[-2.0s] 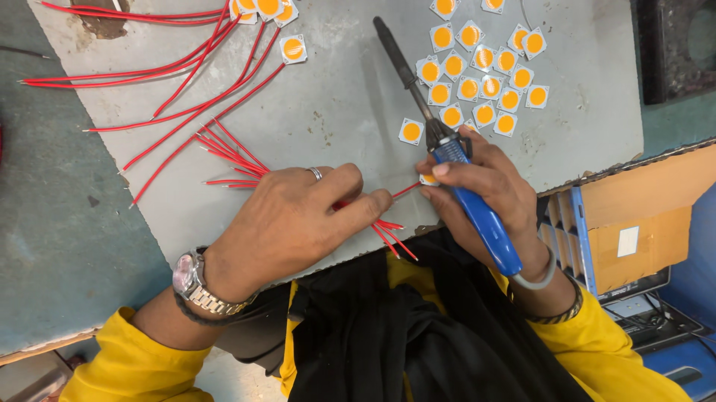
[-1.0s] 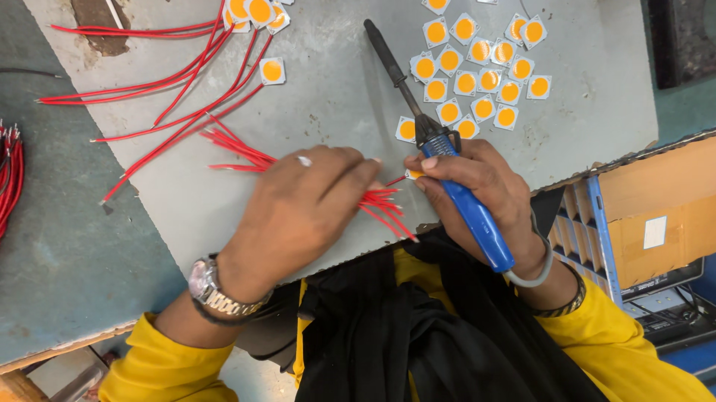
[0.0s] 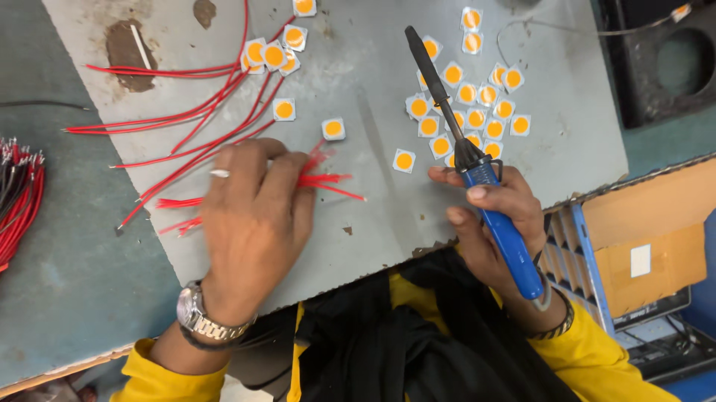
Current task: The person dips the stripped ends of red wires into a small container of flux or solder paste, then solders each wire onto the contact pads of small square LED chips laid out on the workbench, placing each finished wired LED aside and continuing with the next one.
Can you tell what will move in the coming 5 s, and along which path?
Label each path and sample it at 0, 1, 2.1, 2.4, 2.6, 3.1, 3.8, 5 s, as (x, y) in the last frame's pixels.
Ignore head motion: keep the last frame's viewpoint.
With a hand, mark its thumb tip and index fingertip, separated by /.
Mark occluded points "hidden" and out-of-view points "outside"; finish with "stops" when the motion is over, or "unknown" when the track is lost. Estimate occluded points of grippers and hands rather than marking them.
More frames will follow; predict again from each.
blue soldering iron: (475, 170) (435, 153) (562, 228) (529, 219) (520, 222) (529, 222) (519, 222) (478, 150)
bundle of red wires: (260, 195) (314, 227) (329, 217) (328, 218) (328, 218) (328, 218) (325, 219) (284, 185)
square yellow LED chip: (333, 128) (383, 120) (383, 120) (383, 120) (383, 120) (383, 120) (383, 120) (335, 74)
square yellow LED chip: (404, 161) (400, 189) (407, 186) (405, 185) (404, 185) (403, 187) (401, 187) (380, 132)
square yellow LED chip: (459, 157) (459, 157) (459, 157) (459, 157) (459, 157) (459, 157) (459, 157) (430, 174)
left hand: (306, 185)/(306, 162) (373, 231)/(366, 220) (372, 222)/(373, 210) (370, 223)/(368, 215) (371, 223)/(369, 216) (371, 222)/(369, 213) (372, 224)/(369, 217) (344, 187)/(346, 166)
right hand: (445, 209)/(473, 192) (407, 193)/(422, 181) (619, 235)/(611, 224) (556, 216)/(562, 204) (549, 216)/(553, 206) (562, 222)/(565, 209) (540, 213)/(547, 206) (457, 188)/(471, 172)

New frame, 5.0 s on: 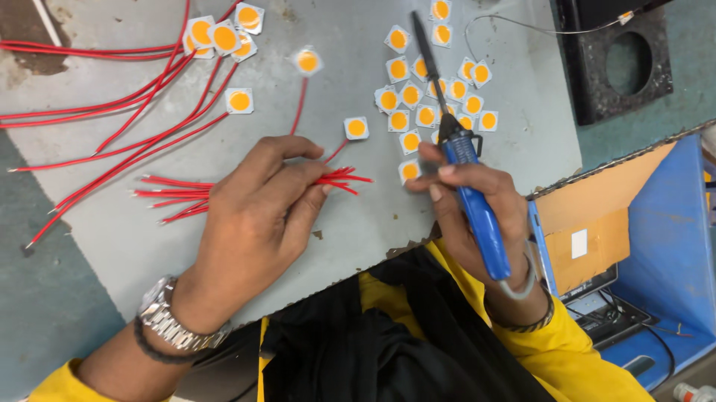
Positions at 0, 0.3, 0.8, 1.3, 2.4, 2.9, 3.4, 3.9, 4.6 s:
blue soldering iron: (459, 146) (450, 135) (423, 150) (411, 168) (509, 228) (483, 239) (510, 235) (487, 95) (442, 117)
bundle of red wires: (252, 188) (281, 204) (275, 222) (291, 225) (290, 223) (292, 220) (292, 219) (271, 200) (256, 181)
square yellow LED chip: (356, 127) (350, 108) stops
square yellow LED chip: (409, 171) (404, 180) (381, 188) (371, 205) (369, 201) (369, 198) (370, 199) (363, 177) (353, 106)
left hand: (320, 187)/(322, 165) (336, 220)/(348, 192) (343, 246)/(341, 222) (346, 237)/(340, 227) (333, 231)/(330, 231) (335, 233)/(333, 228) (336, 232)/(334, 226) (336, 210)/(335, 193) (325, 199)/(344, 164)
right hand: (437, 185)/(452, 169) (401, 194)/(432, 165) (387, 201)/(409, 178) (378, 215)/(401, 199) (539, 231)/(537, 213) (502, 239)/(507, 226) (545, 243)/(541, 221) (473, 141)/(486, 109) (426, 173)/(437, 142)

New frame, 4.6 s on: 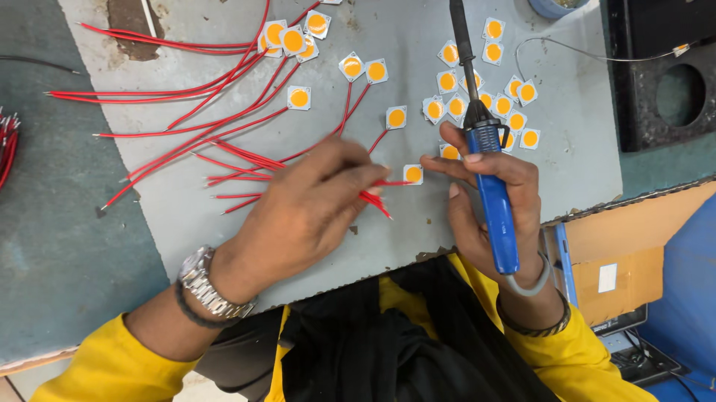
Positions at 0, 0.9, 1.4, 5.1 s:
blue soldering iron: (482, 134) (448, 151) (560, 166) (686, 111)
bundle of red wires: (300, 176) (310, 201) (315, 201) (301, 203)
square yellow LED chip: (413, 174) (407, 186) (399, 188) (398, 195)
left hand: (360, 201)/(383, 169) (371, 228)/(368, 210) (365, 214)/(364, 211) (370, 236)/(367, 215)
right hand: (459, 186)/(475, 158) (413, 196)/(434, 170) (563, 204)/(586, 180) outside/(710, 146)

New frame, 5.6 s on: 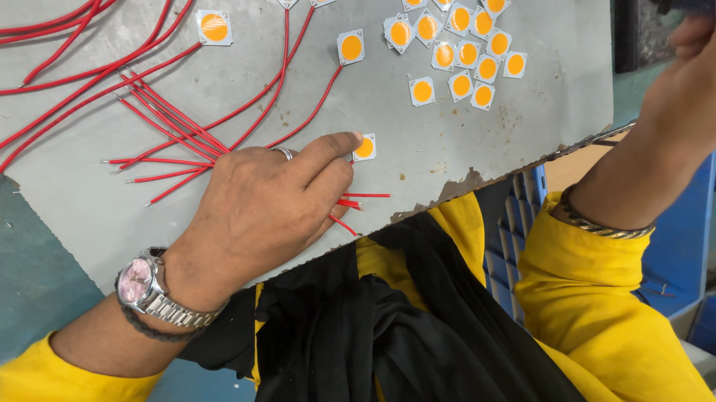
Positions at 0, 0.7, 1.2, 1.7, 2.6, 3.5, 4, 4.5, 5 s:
blue soldering iron: (682, 11) (679, 6) (670, 9) (603, 28) (438, 75) (529, 97) (546, 172) (529, 175) (530, 179)
bundle of red wires: (248, 168) (218, 146) (217, 144) (194, 128) (239, 163) (261, 163) stops
square yellow LED chip: (364, 146) (312, 36) (317, 44) (303, 40) (300, 31) stops
square yellow LED chip: (422, 90) (422, 90) (422, 90) (422, 90) (390, 132) (377, 141) stops
left hand: (335, 192)/(332, 170) (308, 139)/(300, 119) (306, 138)/(299, 124) (283, 118)/(283, 96) (342, 182)/(337, 171) (334, 171)/(336, 160) (331, 170)/(335, 156) (332, 168)/(332, 163) (332, 173)/(331, 168)

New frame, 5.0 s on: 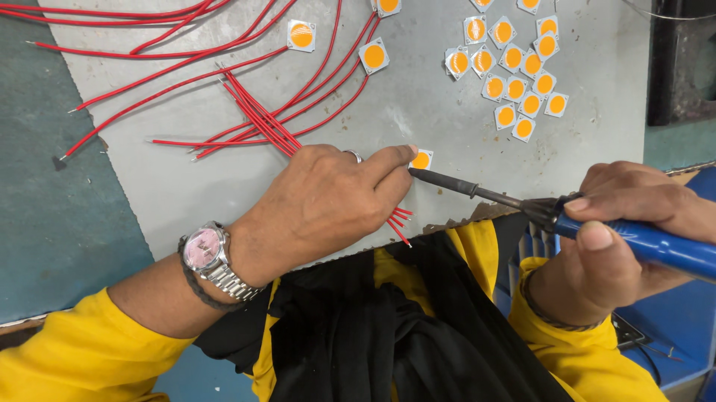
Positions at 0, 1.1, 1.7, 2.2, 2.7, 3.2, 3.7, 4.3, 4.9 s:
blue soldering iron: (562, 217) (546, 228) (583, 218) (559, 223) (576, 214) (531, 105) (503, 99) (491, 138) (468, 138)
bundle of red wires: (317, 163) (320, 167) (320, 166) (322, 165) (322, 166) (282, 139) (303, 153) (294, 164) (311, 169)
square yellow LED chip: (421, 160) (419, 160) (419, 162) (420, 160) (420, 161) (407, 121) (391, 71) stops
square yellow LED chip: (459, 63) (459, 63) (459, 63) (459, 63) (459, 63) (459, 63) (442, 144) (425, 176) (418, 170)
square yellow LED chip: hidden hidden hidden hidden hidden hidden (472, 72) (446, 141) hidden
left hand: (375, 185)/(376, 180) (376, 189)/(376, 183) (378, 189)/(378, 180) (378, 190)/(381, 178) (378, 190)/(380, 178) (349, 130)/(350, 110) (376, 169)/(387, 146) (376, 194)/(376, 179) (382, 199)/(378, 186)
right hand: (592, 220)/(598, 208) (566, 230)/(579, 218) (623, 234)/(620, 214) (589, 231)/(594, 212) (620, 218)/(619, 197) (501, 101)/(527, 63) (442, 158)/(485, 122) (421, 196)/(467, 166) (426, 183)/(454, 161)

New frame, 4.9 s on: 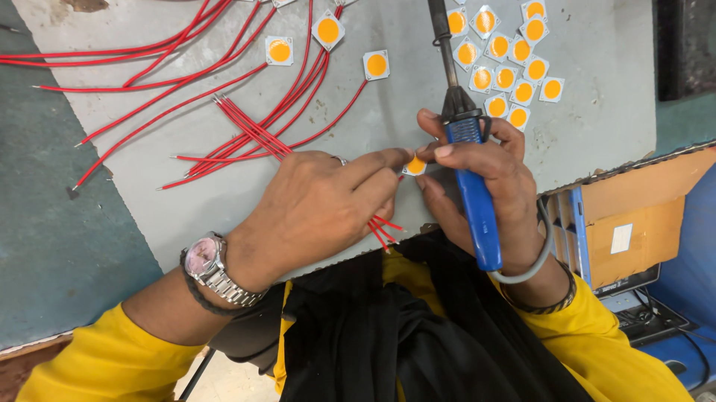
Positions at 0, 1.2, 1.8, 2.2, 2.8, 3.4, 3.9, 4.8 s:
blue soldering iron: (463, 128) (558, 207) (572, 216) (581, 119) (471, 107) (474, 116) (625, 188) (549, 219)
bundle of red wires: (308, 173) (316, 165) (316, 164) (286, 138) (315, 162) (312, 166) (317, 175) (317, 177)
square yellow LED chip: (376, 65) (376, 65) (376, 65) (355, 36) (347, 21) stops
square yellow LED chip: (415, 165) (419, 162) (418, 165) (401, 76) (401, 70) stops
square yellow LED chip: hidden (442, 129) (442, 129) (442, 129) (425, 151) (422, 156) stops
left hand: (381, 197)/(376, 185) (375, 186)/(382, 175) (374, 189)/(383, 178) (367, 150)/(364, 121) (388, 176)/(391, 157) (386, 186)/(389, 169) (383, 185)/(384, 181) (384, 187)/(383, 181)
right hand: (426, 178)/(449, 155) (588, 206)/(590, 188) (624, 218)/(626, 203) (561, 163)/(591, 122) (431, 163)/(455, 131) (438, 166)/(463, 132) (643, 197)/(658, 163) (570, 211)/(569, 209)

